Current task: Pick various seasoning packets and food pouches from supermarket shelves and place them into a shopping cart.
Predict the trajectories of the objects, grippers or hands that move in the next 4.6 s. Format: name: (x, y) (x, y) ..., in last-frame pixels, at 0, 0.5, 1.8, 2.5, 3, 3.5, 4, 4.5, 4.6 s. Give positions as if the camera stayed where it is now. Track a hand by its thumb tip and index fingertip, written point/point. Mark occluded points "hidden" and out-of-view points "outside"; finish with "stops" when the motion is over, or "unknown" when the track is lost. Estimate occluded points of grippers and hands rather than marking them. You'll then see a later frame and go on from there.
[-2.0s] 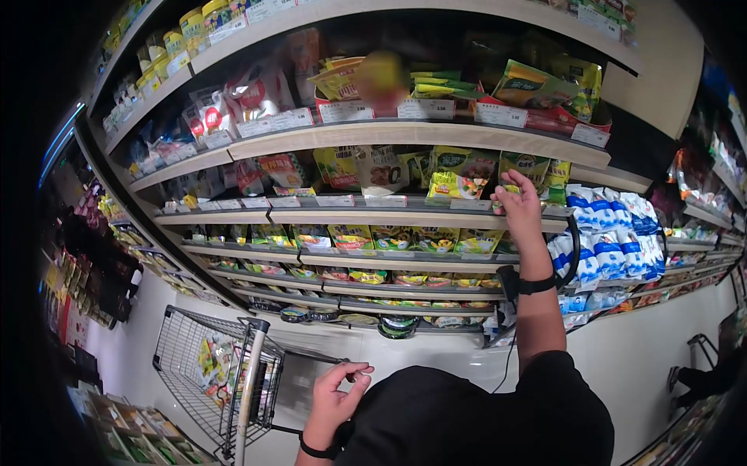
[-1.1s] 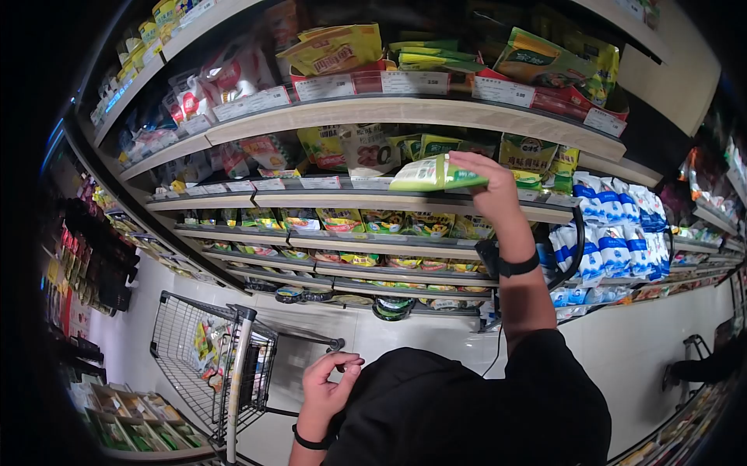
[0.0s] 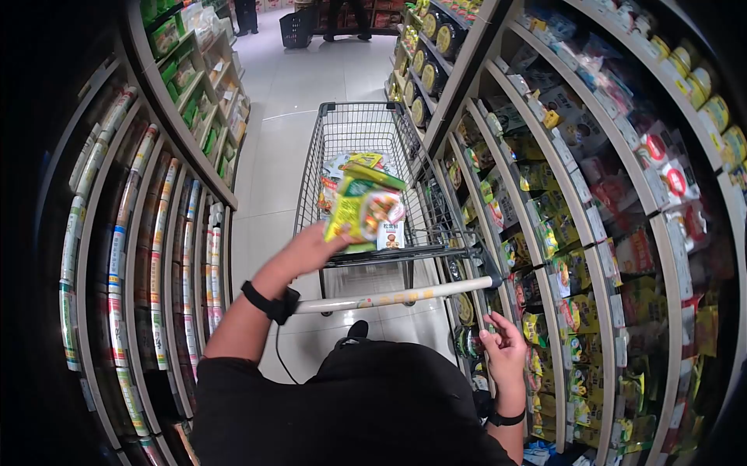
green and yellow chicken seasoning packet: hidden hidden (630, 431) (639, 459) (597, 428) (444, 300) (398, 179) (384, 188) (384, 188)
left hand: (351, 240)/(353, 236) (350, 209)/(345, 217) (486, 375)/(483, 362) (514, 394)/(519, 385) (538, 426)/(547, 401) (440, 317)/(443, 322) (332, 291)/(321, 287) (338, 302)/(336, 291) (345, 305)/(348, 292)
right hand: (484, 334)/(495, 314) (487, 341)/(498, 331) (633, 436)/(632, 441) outside (607, 437)/(611, 420) (455, 332)/(452, 317) (411, 183)/(413, 189) (467, 194)/(466, 195) (500, 223)/(496, 220)

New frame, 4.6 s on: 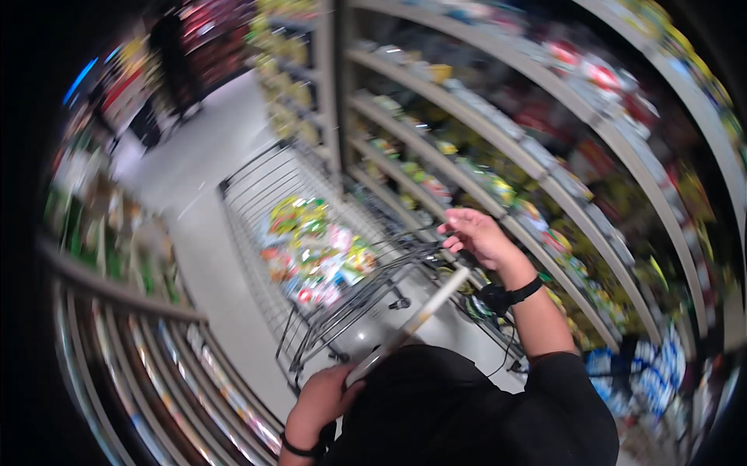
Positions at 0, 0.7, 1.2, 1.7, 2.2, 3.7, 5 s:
wire shopping cart: (324, 259) (336, 236) (354, 259) (378, 274) (396, 289) (382, 356) (366, 310)
left hand: (363, 385)/(356, 370) (428, 349)/(406, 342) (451, 341)/(434, 340) (476, 354)/(465, 358) (498, 362)/(481, 368) outside (413, 429)/(393, 424)
right hand: (453, 220)/(446, 216) (660, 341)/(658, 339) (682, 337)/(683, 337) (677, 347)/(677, 346) (669, 362)/(667, 361) (596, 438)/(594, 438) (495, 347)/(490, 335)

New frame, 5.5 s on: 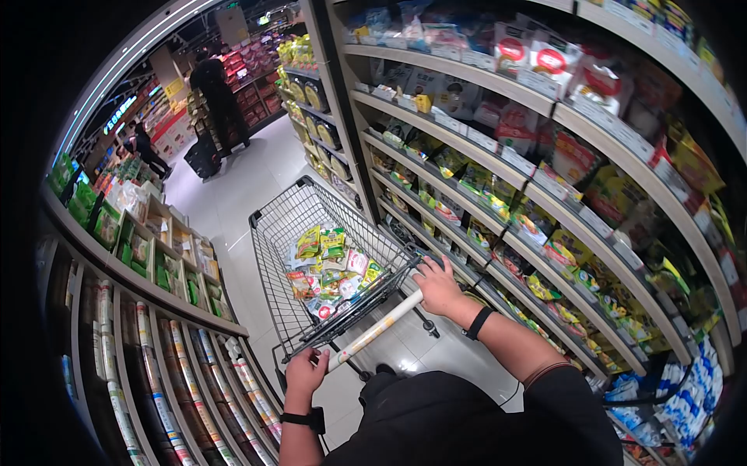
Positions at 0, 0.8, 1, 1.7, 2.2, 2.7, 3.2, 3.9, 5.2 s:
wire shopping cart: (329, 268) (287, 231) stops
pale green matsutake seasoning pouch: hidden hidden hidden (415, 126) (414, 126) (369, 169) (318, 234) (304, 226) (298, 242)
left hand: (327, 354)/(318, 358) (290, 246)/(287, 246) (282, 234)/(280, 240) (286, 209)/(278, 214) (290, 208)/(282, 212) (289, 213)/(281, 213) (277, 204)/(282, 207) (276, 218)/(272, 223) (277, 216)/(274, 220)
right hand: (425, 298)/(417, 278) (333, 228)/(320, 224) (330, 211)/(318, 208) (413, 125)/(420, 127) (419, 116)/(420, 120) (344, 147)/(341, 150) (280, 189)/(280, 194) (293, 201)/(295, 199) (379, 115)/(382, 118)

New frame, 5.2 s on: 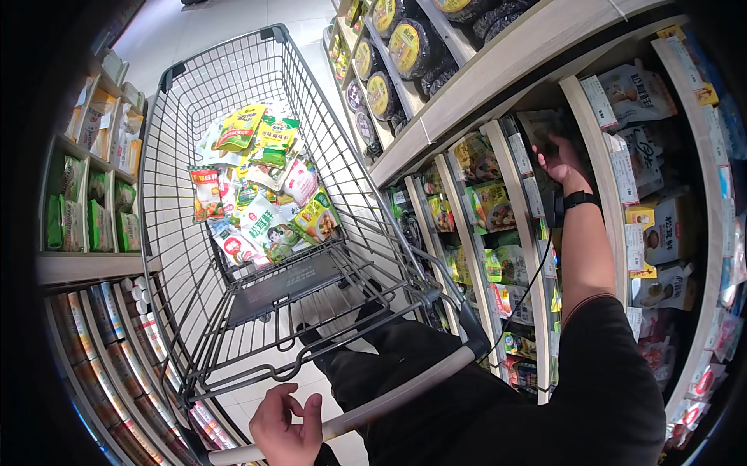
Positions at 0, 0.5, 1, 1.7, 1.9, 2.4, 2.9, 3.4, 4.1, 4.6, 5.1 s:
wire shopping cart: (266, 219) (266, 219) (266, 219) (266, 219) (266, 219) (266, 219) (253, 218) (248, 222) (254, 233) (265, 216) (265, 216)
white and tan mushroom seasoning pouch: (542, 133) (542, 132) (539, 131) (558, 136) (567, 152) (462, 212) (322, 205) (337, 202) (302, 196) (258, 221) (258, 221)
left hand: (312, 398)/(295, 392) (315, 398)/(296, 391) (316, 396)/(297, 384) (316, 399)/(296, 381) (318, 400)/(296, 381) (323, 405)/(301, 386) (335, 413)/(304, 394) (345, 424)/(314, 404) (356, 423)/(325, 402) (368, 420)/(348, 405) (357, 410)/(347, 402)
right hand: (549, 133)/(543, 135) (547, 134)/(543, 137) (546, 133)/(543, 135) (584, 155)/(582, 148) (583, 174)/(578, 166) (490, 259)/(478, 244) (335, 224)/(338, 222) (339, 222)/(346, 216) (330, 200)/(328, 181) (493, 243)/(487, 236) (572, 263)/(565, 257)

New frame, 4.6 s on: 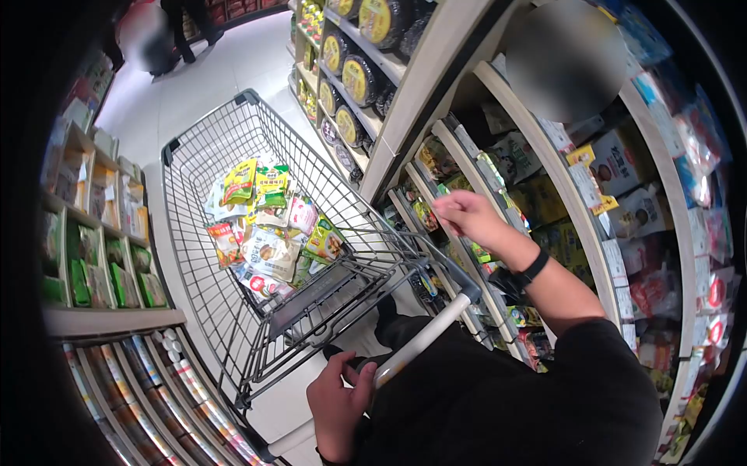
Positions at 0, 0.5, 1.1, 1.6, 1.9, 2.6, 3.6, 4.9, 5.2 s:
yellow chicken bouillon packet: hidden (531, 207) (521, 205) (534, 209) (539, 223) (472, 318) (341, 345) (377, 284) (364, 257)
left hand: (369, 367)/(351, 357) (362, 364)/(354, 361) (359, 370)/(356, 372) (354, 369)/(351, 373) (364, 379)/(356, 383) (369, 394)/(365, 392) (364, 443)/(371, 425) (323, 421)/(307, 416) (317, 418)/(302, 413)
right hand: (440, 212)/(436, 209) (541, 221)/(535, 219) (534, 211)/(533, 214) (561, 216)/(560, 218) (560, 236)/(562, 240) (508, 347)/(501, 343) (396, 419)/(387, 412) (428, 351)/(418, 349) (401, 344)/(390, 330)

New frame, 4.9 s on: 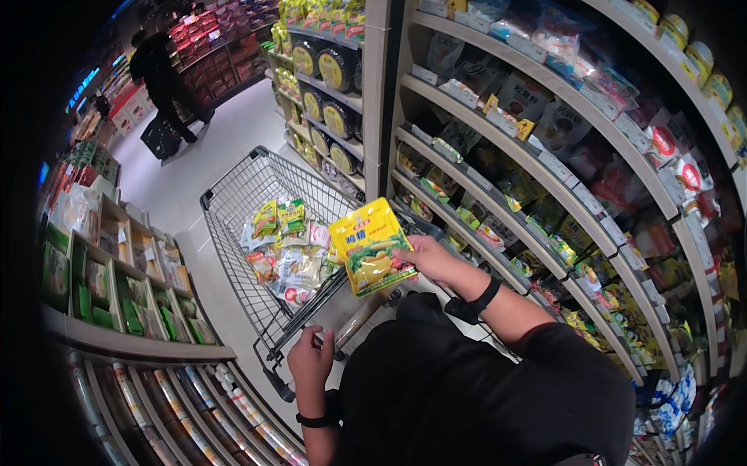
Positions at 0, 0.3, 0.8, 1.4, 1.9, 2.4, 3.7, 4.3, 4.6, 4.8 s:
yellow chicken bouillon packet: (372, 246) (363, 228) (307, 222) (292, 242) (292, 242) (292, 242) (292, 242) (292, 242) (292, 242) hidden
yellow seasoning pouch with blue lettering: hidden hidden hidden (517, 192) (515, 193) (514, 192) (310, 308) (331, 267) (307, 241) (297, 237)
right hand: (393, 251)/(389, 255) (373, 249)/(366, 245) (312, 228)/(317, 218) (505, 210)/(503, 208) (528, 200)/(522, 196) (529, 196)/(527, 192) (344, 322)/(332, 308) (350, 273)/(346, 269) (320, 241)/(319, 238) (319, 236)/(323, 231)

